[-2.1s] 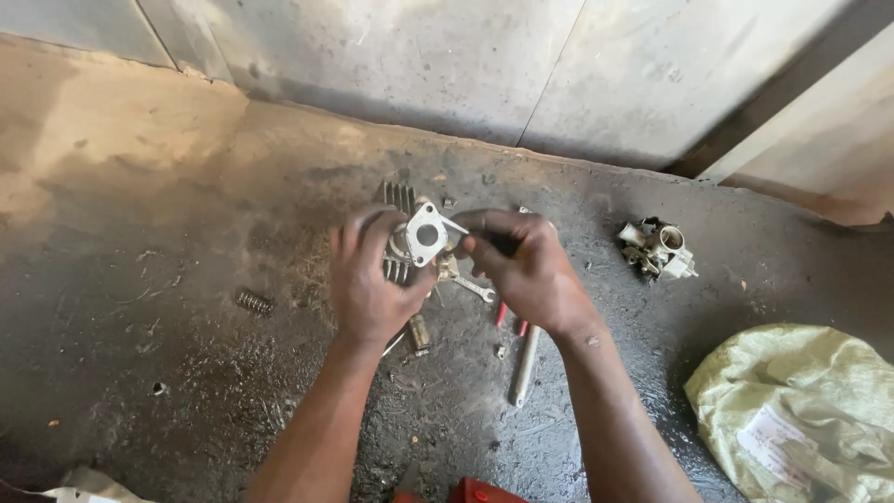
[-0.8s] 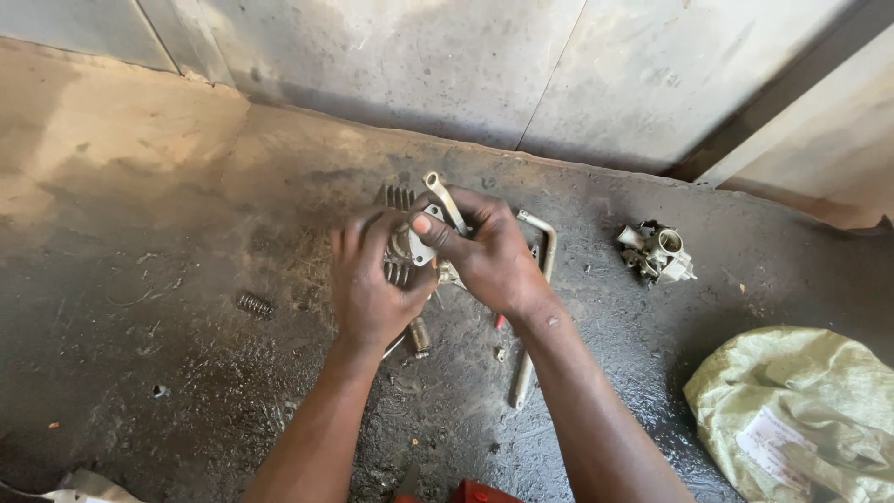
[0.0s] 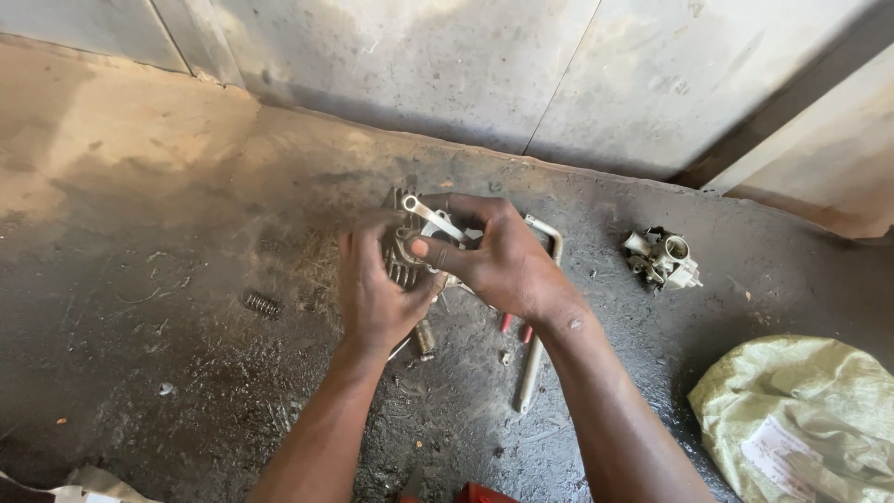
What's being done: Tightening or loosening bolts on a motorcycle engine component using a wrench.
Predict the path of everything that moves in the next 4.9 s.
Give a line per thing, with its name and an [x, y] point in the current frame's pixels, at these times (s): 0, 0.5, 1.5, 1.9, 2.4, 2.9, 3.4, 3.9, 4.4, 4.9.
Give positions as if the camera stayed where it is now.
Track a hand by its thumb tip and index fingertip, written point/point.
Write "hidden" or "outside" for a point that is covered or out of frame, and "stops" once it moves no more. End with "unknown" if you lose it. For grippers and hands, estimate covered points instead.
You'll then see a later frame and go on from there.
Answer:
silver ring wrench: [447, 226] [452, 241] hidden hidden hidden hidden hidden [473, 325] [470, 238] [480, 313]
right hand: [397, 241]/[397, 198] [398, 243]/[398, 195] [452, 264]/[459, 280] [451, 264]/[443, 266] [443, 266]/[442, 282] [454, 270]/[447, 277] [455, 262]/[453, 250] [443, 260]/[445, 270] [457, 258]/[449, 231] [452, 264]/[447, 285]

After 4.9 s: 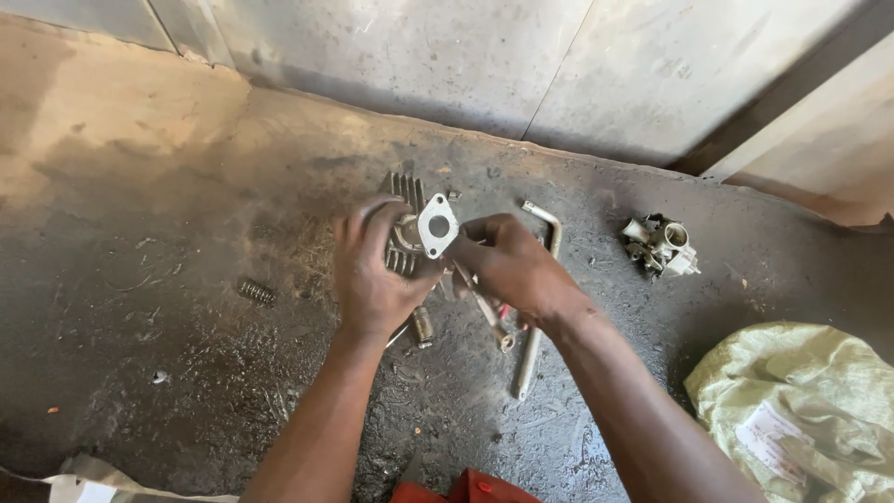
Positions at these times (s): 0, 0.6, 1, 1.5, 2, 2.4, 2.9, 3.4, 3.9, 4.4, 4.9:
silver ring wrench: [478, 299] [470, 300] [465, 303] [457, 306] [454, 307] [451, 309] [464, 214] [463, 306] [466, 216] [460, 304] [457, 306]
right hand: [450, 249]/[444, 271] [441, 258]/[439, 262] [449, 252]/[448, 261] [452, 254]/[456, 245] [442, 246]/[439, 230] [445, 252]/[453, 247] [447, 238]/[445, 205] [446, 249]/[435, 263] [442, 237]/[445, 221] [443, 255]/[441, 261] [445, 245]/[446, 230]

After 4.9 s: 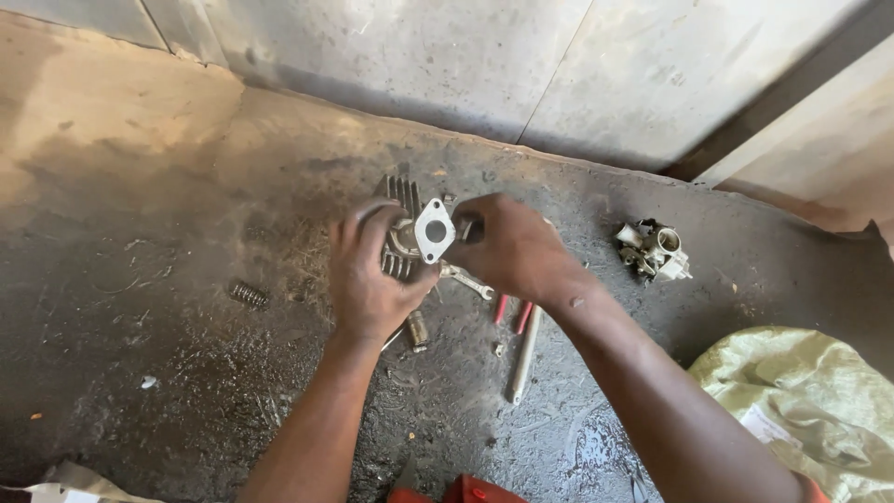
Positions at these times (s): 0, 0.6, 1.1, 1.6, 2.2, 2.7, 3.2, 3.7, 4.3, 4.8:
silver ring wrench: [453, 311] [450, 313] [462, 222] [449, 314] [469, 310] [488, 307] [457, 224] [463, 318] hidden hidden
left hand: [429, 260]/[403, 218] [437, 261]/[407, 218] [425, 260]/[403, 216] [455, 273]/[405, 218] [424, 259]/[403, 219] [428, 256]/[405, 217] [424, 258]/[400, 217] [444, 264]/[397, 216] [431, 257]/[399, 213] [434, 259]/[398, 214]
right hand: [441, 251]/[442, 236] [438, 259]/[442, 261] [449, 245]/[449, 233] [439, 252]/[427, 266] [449, 246]/[442, 232] [446, 255]/[442, 275] [455, 240]/[440, 213] [446, 254]/[429, 274] [454, 245]/[439, 223] [459, 247]/[449, 243]

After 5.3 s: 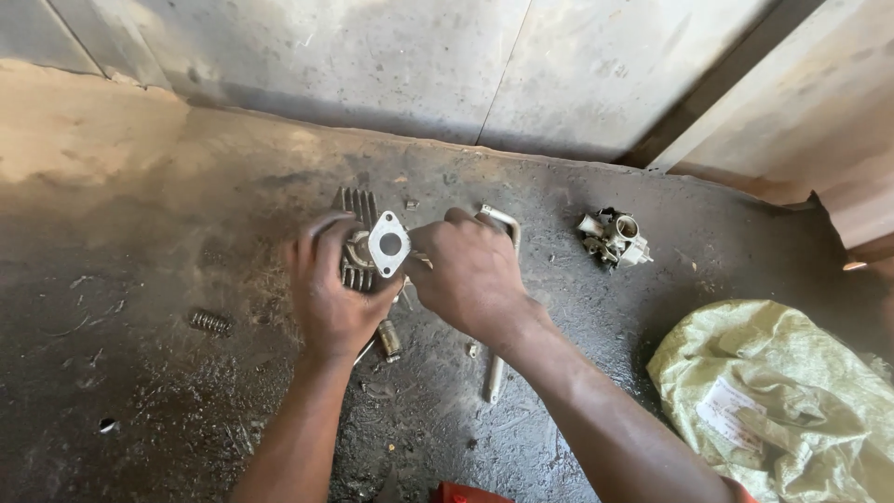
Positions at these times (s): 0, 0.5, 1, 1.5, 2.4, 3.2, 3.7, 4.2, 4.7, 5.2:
right hand: [409, 266]/[412, 260] [402, 279]/[406, 290] [403, 262]/[400, 274] [419, 251]/[393, 234] [428, 261]/[425, 278] [413, 259]/[411, 265] [413, 246]/[401, 247] [412, 261]/[412, 257] [399, 272]/[408, 265] [416, 263]/[415, 262]

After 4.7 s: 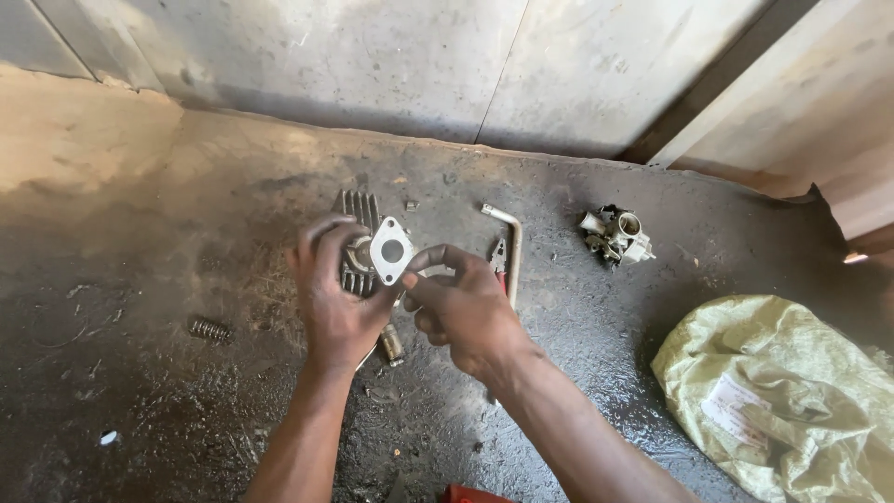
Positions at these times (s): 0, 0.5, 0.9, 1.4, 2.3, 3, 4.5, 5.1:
finned cylinder head with intake pipe: [369, 251] [370, 249] [373, 250] [368, 248] [375, 249] [372, 250] [328, 217] [293, 208]
silver ring wrench: hidden hidden hidden hidden [455, 224] hidden [364, 172] [311, 177]
left hand: [398, 267]/[372, 231] [385, 271]/[369, 231] [386, 277]/[367, 223] [387, 273]/[371, 229] [402, 276]/[346, 206] [393, 279]/[344, 209] [316, 208]/[247, 187] [262, 229]/[163, 203]
right hand: [403, 277]/[412, 270] [420, 267]/[419, 266] [420, 248]/[421, 245] [411, 265]/[418, 277] [399, 226]/[407, 206] [403, 218]/[395, 256] [333, 189]/[336, 186] [273, 189]/[285, 203]

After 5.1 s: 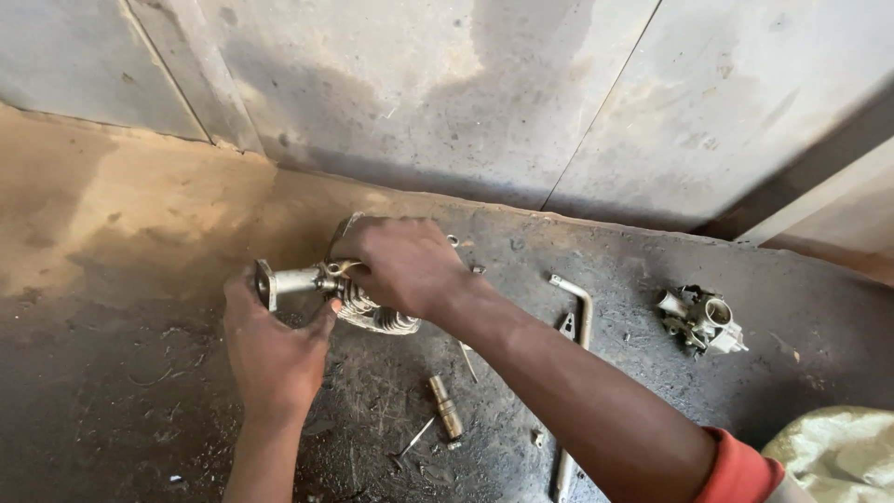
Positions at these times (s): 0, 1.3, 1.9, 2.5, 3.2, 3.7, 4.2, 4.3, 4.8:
finned cylinder head with intake pipe: [367, 282] [403, 290] [407, 290] [403, 293] [392, 314] [373, 312] [384, 312] [381, 314] [391, 311]
silver ring wrench: [388, 256] hidden hidden hidden [466, 290] [475, 281] [468, 298] [463, 301] hidden
left hand: [337, 301]/[254, 271] [401, 329]/[381, 241] [387, 324]/[402, 242] [436, 261]/[376, 241] [382, 259]/[374, 249] [355, 282]/[335, 254] [347, 311]/[344, 264] [345, 312]/[343, 267] [379, 315]/[367, 304]
right hand: [352, 266]/[362, 279] [412, 320]/[417, 252] [412, 320]/[434, 270] [410, 319]/[429, 275] [433, 315]/[444, 269] [428, 290]/[439, 265] [433, 331]/[437, 287] [431, 330]/[437, 284] [414, 313]/[426, 281]

